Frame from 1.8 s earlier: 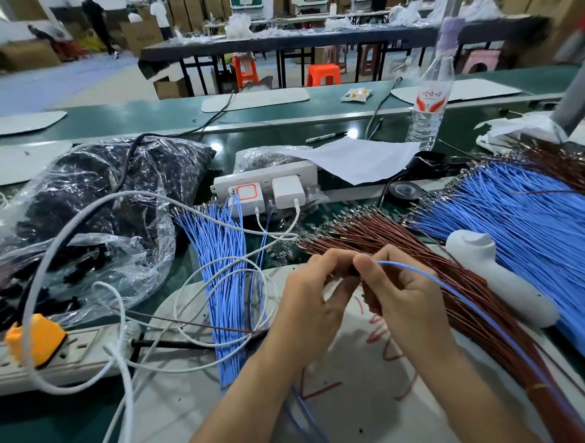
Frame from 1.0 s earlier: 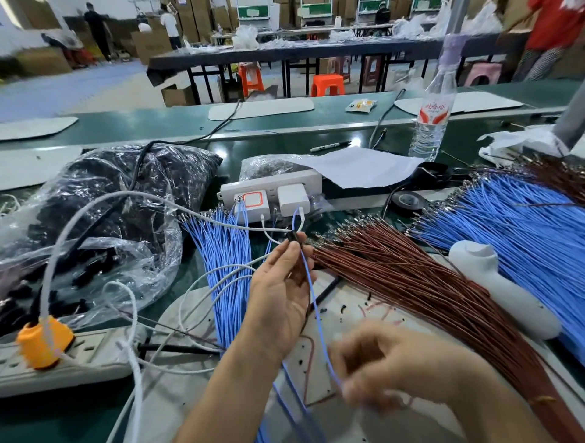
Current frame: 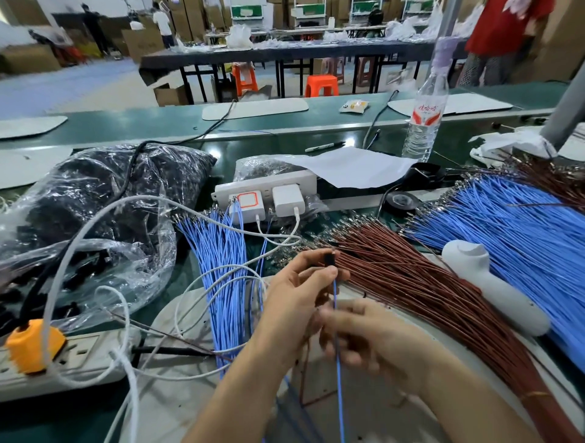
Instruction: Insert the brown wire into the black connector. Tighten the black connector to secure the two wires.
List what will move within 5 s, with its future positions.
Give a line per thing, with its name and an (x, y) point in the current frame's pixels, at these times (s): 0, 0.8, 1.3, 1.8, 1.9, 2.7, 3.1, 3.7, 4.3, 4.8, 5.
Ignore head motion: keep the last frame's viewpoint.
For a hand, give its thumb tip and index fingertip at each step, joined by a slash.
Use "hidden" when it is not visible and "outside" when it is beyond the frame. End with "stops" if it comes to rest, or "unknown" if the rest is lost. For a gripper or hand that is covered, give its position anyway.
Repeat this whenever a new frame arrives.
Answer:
small black connector: (329, 260) (349, 265) (356, 270) (360, 276) (359, 275) (276, 238) (286, 241) (329, 262) (337, 264) stops
single blue wire: (337, 356) (343, 374) (343, 387) (348, 392) (352, 393) (356, 374) (353, 363) (377, 367) (373, 367) (372, 361) (356, 385)
single brown wire: (219, 354) (240, 347) (243, 345) (244, 343) (244, 344) (221, 354) (227, 355) (240, 348) (242, 347) (241, 349) (237, 363)
left hand: (334, 267)/(338, 254) (355, 276)/(356, 253) (363, 279)/(366, 258) (366, 284)/(367, 262) (366, 284)/(367, 263) (284, 238)/(282, 228) (296, 241)/(295, 228) (334, 270)/(338, 256) (348, 271)/(347, 259) (350, 268)/(350, 253) (350, 267)/(345, 244)
right hand: (309, 322)/(307, 333) (346, 274)/(348, 272) (348, 279)/(342, 274) (351, 286)/(343, 278) (351, 283)/(341, 278) (290, 253)/(284, 246) (293, 245)/(283, 239) (376, 227)/(383, 232) (354, 252)/(356, 246) (356, 252)/(351, 243) (351, 255)/(348, 248)

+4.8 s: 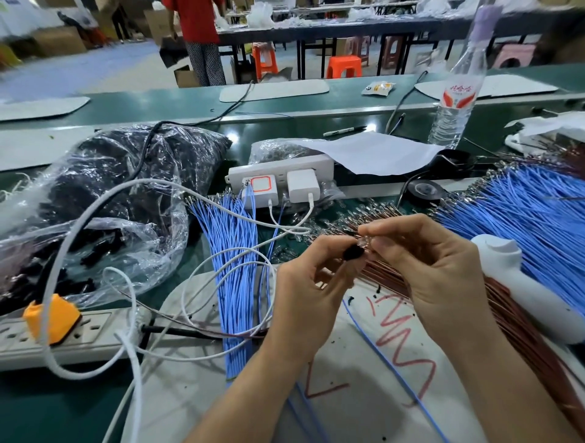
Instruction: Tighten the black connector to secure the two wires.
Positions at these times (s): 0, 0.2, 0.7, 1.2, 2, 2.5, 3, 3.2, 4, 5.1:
small black connector: (353, 252) (353, 251) (361, 258) (362, 260) (343, 243) (350, 249) (356, 257) (364, 262) (363, 261) (346, 258)
single blue wire: (384, 359) (365, 382) (321, 380) (322, 379) (323, 372) (339, 372) (313, 382) stops
single brown wire: (247, 336) (242, 350) (241, 351) (241, 353) (246, 346) (248, 332) (245, 345) (245, 346) (242, 344) (245, 351)
tiny clear bulb: (364, 242) (363, 245) (368, 249) (367, 253) (375, 236) (362, 246) hidden hidden hidden hidden
left hand: (365, 259)/(365, 244) (365, 258)/(361, 234) (369, 264)/(371, 261) (373, 270)/(370, 262) (346, 250)/(357, 236) (350, 255)/(363, 243) (357, 265)/(366, 246) (369, 274)/(374, 256) (367, 270)/(363, 266) (365, 258)/(359, 251)
right hand: (372, 242)/(367, 232) (367, 245)/(364, 238) (374, 250)/(371, 243) (377, 255)/(370, 246) (384, 233)/(384, 223) (371, 238)/(368, 237) (363, 246)/(366, 253) (376, 245)/(373, 260) (371, 252)/(378, 265) (359, 249)/(353, 253)

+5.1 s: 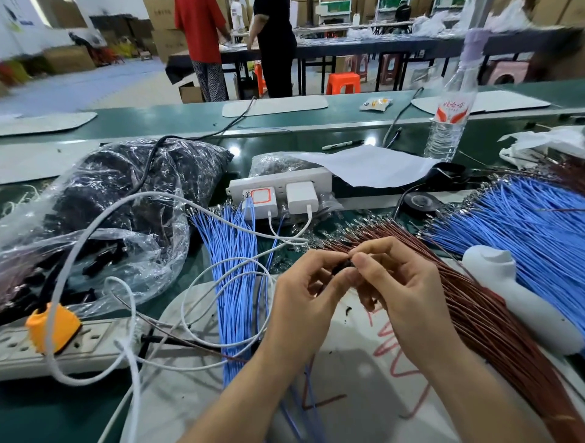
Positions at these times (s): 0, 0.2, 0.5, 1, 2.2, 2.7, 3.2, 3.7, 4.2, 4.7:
single blue wire: (310, 393) (307, 391) (316, 385) (328, 369) (341, 373) (341, 372) (342, 373) (352, 376) stops
single brown wire: (242, 360) (240, 359) (244, 352) (244, 335) (247, 342) stops
left hand: (360, 268)/(355, 261) (357, 266)/(359, 257) (345, 267)/(356, 247) (338, 266)/(353, 244) (351, 265)/(352, 249) (345, 267)/(343, 247) (348, 267)/(344, 246) (354, 276)/(351, 253) (353, 276)/(353, 257) (347, 273)/(351, 253)
right hand: (355, 259)/(350, 263) (359, 256)/(354, 261) (370, 253)/(365, 251) (369, 255)/(369, 255) (340, 270)/(341, 262) (335, 274)/(336, 274) (335, 274)/(337, 276) (337, 274)/(333, 278) (340, 272)/(330, 271) (338, 278)/(334, 283)

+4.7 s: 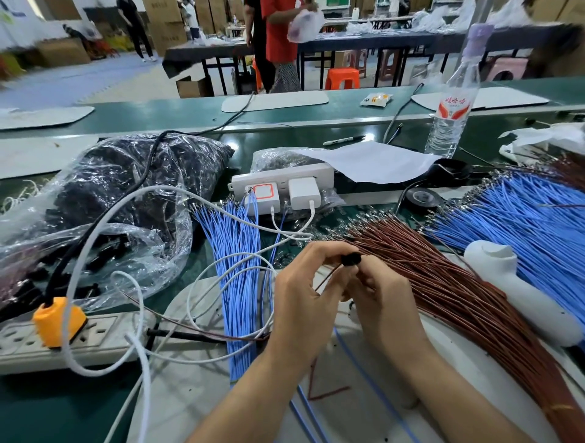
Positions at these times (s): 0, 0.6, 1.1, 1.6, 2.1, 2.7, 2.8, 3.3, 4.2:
small black connector: (351, 259) (363, 263) (363, 263) (358, 267) (347, 255) (347, 259) (349, 259) (361, 268) (363, 271)
single blue wire: (360, 370) (357, 371) (357, 372) (361, 374) (380, 373) (380, 368) (380, 371) (346, 394) (321, 386)
single brown wire: (251, 340) (253, 326) (256, 321) (254, 322) (257, 328) (255, 336) (255, 336) (252, 345) (248, 343)
left hand: (351, 268)/(356, 247) (364, 267)/(370, 247) (361, 268)/(368, 249) (356, 271)/(363, 256) (349, 262)/(354, 247) (350, 268)/(355, 251) (353, 268)/(358, 251) (368, 274)/(366, 261) (361, 274)/(363, 274)
right hand: (341, 273)/(338, 278) (343, 270)/(343, 263) (346, 267)/(346, 262) (340, 277)/(340, 270) (334, 275)/(337, 268) (364, 254)/(361, 253) (363, 256)/(364, 254) (370, 254)/(366, 260) (368, 262)/(366, 266)

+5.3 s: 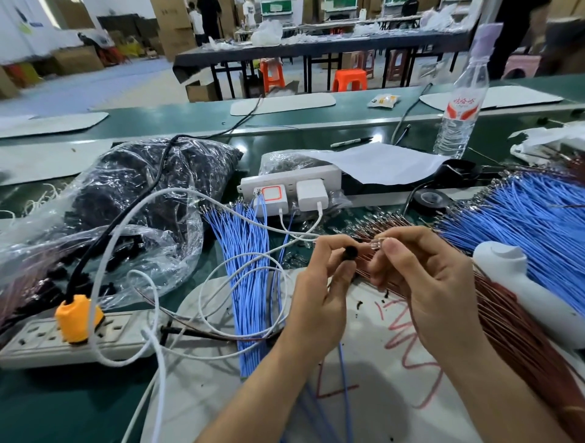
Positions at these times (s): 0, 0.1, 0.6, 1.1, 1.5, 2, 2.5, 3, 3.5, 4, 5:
small black connector: (349, 253) (353, 255) (355, 258) (368, 270) (371, 275) (374, 280) (371, 280) (361, 263) (361, 266) (368, 269) (369, 266)
single blue wire: (345, 384) (344, 384) (342, 385) (337, 389) (331, 391) (329, 392) (325, 391) (320, 390) (319, 395) (319, 394) (319, 385)
tiny clear bulb: (376, 245) (373, 248) (365, 255) (372, 261) (377, 266) (381, 273) (378, 269) (375, 265) stops
left hand: (351, 261)/(359, 250) (353, 263)/(362, 251) (359, 265)/(364, 251) (375, 280)/(370, 269) (380, 285)/(375, 280) (383, 288)/(377, 285) (379, 287)/(371, 292) (369, 269)/(363, 259) (363, 271)/(366, 256) (374, 273)/(374, 262) (363, 267)/(374, 257)
right hand: (388, 243)/(375, 243) (385, 245)/(372, 244) (367, 254)/(366, 252) (375, 250)/(369, 258) (379, 255)/(371, 269) (376, 261)/(377, 273) (376, 262)/(373, 278) (369, 254)/(365, 252) (371, 252)/(370, 254) (377, 256)/(374, 264) (373, 242)/(352, 268)

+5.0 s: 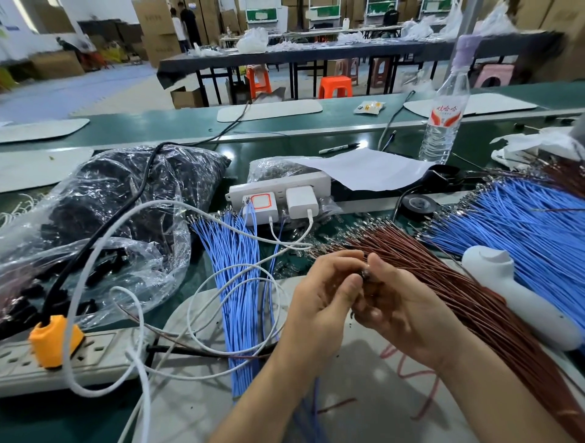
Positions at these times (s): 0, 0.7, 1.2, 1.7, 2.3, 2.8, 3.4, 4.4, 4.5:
small black connector: (362, 275) (359, 266) (355, 270) (356, 274) (364, 278) (345, 266) (346, 266) (351, 263) (351, 263)
single blue wire: (315, 402) (312, 410) (310, 416) stops
single brown wire: (254, 356) (262, 350) (262, 351) (261, 356) (262, 354) (266, 352) (261, 349) (254, 349) (254, 350)
tiny clear bulb: (366, 273) (369, 263) (365, 267) hidden hidden (373, 256) (366, 261) hidden hidden
left hand: (356, 276)/(367, 266) (353, 275)/(362, 251) (354, 274)/(365, 259) (366, 277)/(364, 275) (374, 281)/(365, 285) (350, 273)/(358, 261) (340, 277)/(362, 259) (346, 269)/(355, 249) (346, 267)/(357, 246)
right hand: (366, 251)/(345, 278) (377, 251)/(355, 277) (364, 253)/(339, 257) (368, 263)/(362, 269) (368, 261)/(363, 272) (380, 250)/(376, 248) (370, 255)/(366, 260) (339, 277)/(342, 275) (340, 278)/(344, 276)

